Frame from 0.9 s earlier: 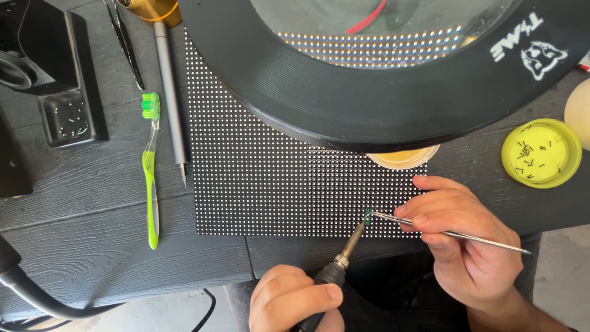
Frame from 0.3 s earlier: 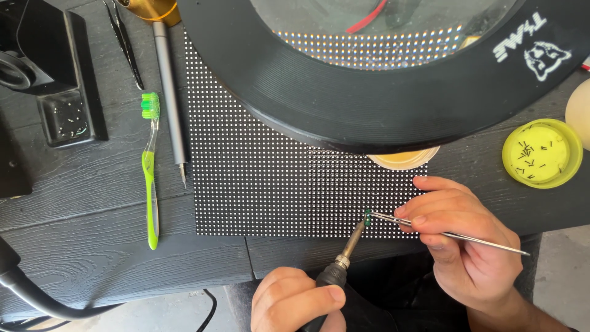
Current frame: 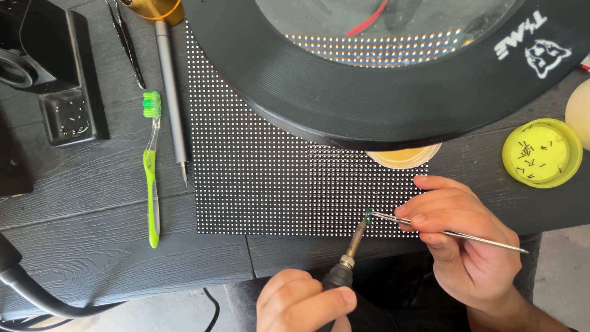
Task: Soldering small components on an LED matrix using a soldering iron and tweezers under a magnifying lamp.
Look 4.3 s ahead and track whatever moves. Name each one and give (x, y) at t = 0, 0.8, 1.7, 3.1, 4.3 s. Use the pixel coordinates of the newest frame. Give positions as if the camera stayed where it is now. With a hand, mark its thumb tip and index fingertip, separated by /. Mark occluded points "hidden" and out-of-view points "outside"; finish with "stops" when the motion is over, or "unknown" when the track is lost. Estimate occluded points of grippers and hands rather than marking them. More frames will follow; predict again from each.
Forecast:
soldering iron with black handle: (339, 276) (335, 272) (332, 270) (321, 263) (329, 267)
left hand: (336, 292)/(349, 295) (328, 290)/(327, 300) (324, 289)/(323, 300) outside/(257, 305) (300, 305)/(281, 319)

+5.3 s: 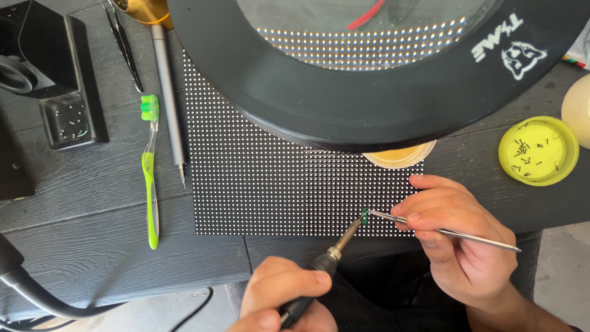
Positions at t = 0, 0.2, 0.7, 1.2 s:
left hand: (282, 326)/(273, 314) (295, 317)/(277, 319) (304, 318)/(286, 325) outside/(265, 314)

